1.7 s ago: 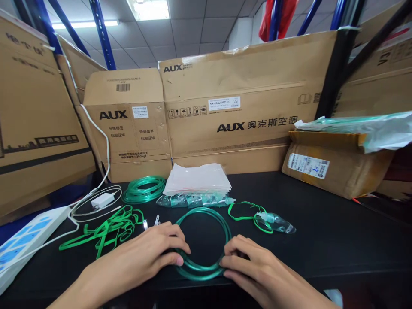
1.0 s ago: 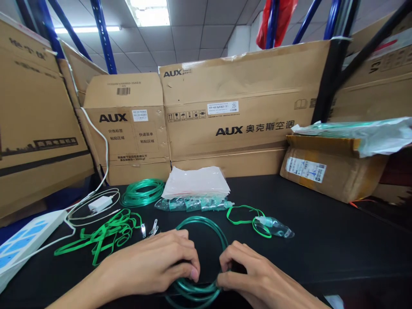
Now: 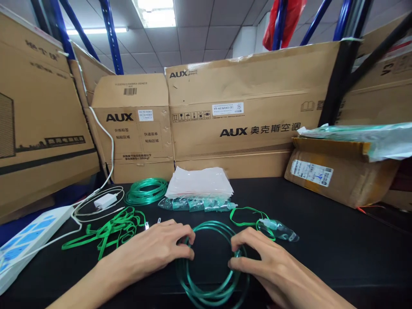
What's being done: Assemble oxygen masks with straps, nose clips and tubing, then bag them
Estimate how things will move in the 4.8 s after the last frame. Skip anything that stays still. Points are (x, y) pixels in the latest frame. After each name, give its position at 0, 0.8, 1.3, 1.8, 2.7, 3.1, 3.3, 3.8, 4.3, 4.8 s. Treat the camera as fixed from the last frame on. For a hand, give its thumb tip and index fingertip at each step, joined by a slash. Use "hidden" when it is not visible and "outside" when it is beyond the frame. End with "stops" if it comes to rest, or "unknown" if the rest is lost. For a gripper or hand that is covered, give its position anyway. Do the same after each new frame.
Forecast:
coiled green oxygen tubing: (211, 264) (208, 257) (205, 251) (205, 250) (201, 251) stops
oxygen mask with green strap: (278, 229) (278, 229) (278, 229) (327, 213) (232, 255) (230, 258) stops
left hand: (180, 245)/(190, 258) (187, 281)/(186, 273) (206, 290)/(214, 272) (201, 281)/(202, 272) (200, 254)/(206, 253) (202, 257)/(208, 255) (204, 259)/(209, 256) (206, 260)/(211, 258) (198, 258)/(212, 265) (205, 257)/(211, 263)
right hand: (252, 257)/(230, 273) (231, 289)/(223, 278) (267, 225)/(265, 202) (301, 205)/(300, 194) (221, 269)/(213, 240) (220, 274)/(212, 242) (221, 279)/(211, 245) (218, 275)/(215, 247) stops

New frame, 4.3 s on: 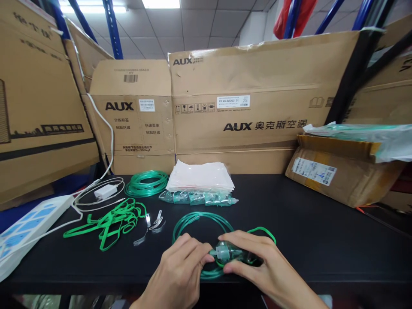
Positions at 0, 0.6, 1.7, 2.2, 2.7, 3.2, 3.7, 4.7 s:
left hand: (200, 251)/(214, 258) (206, 250)/(212, 256) (209, 257)/(214, 252) unknown
right hand: (219, 269)/(216, 243) (219, 266)/(215, 242) (226, 262)/(218, 240) (225, 265)/(220, 244) (224, 267)/(219, 240) (222, 268)/(218, 243) (238, 265)/(218, 248) (227, 274)/(217, 246)

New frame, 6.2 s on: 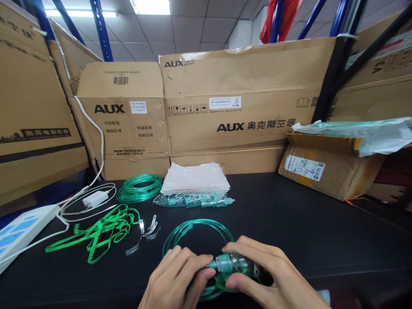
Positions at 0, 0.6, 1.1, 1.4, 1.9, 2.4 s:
left hand: (205, 268)/(213, 261) (203, 266)/(212, 265) (202, 264)/(212, 267) (200, 263)/(211, 263) (204, 267)/(211, 261) (199, 265)/(207, 269)
right hand: (222, 274)/(224, 266) (220, 278)/(220, 252) (222, 279)/(217, 261) (219, 276)/(215, 254) (220, 278)/(217, 262) (218, 279)/(216, 264)

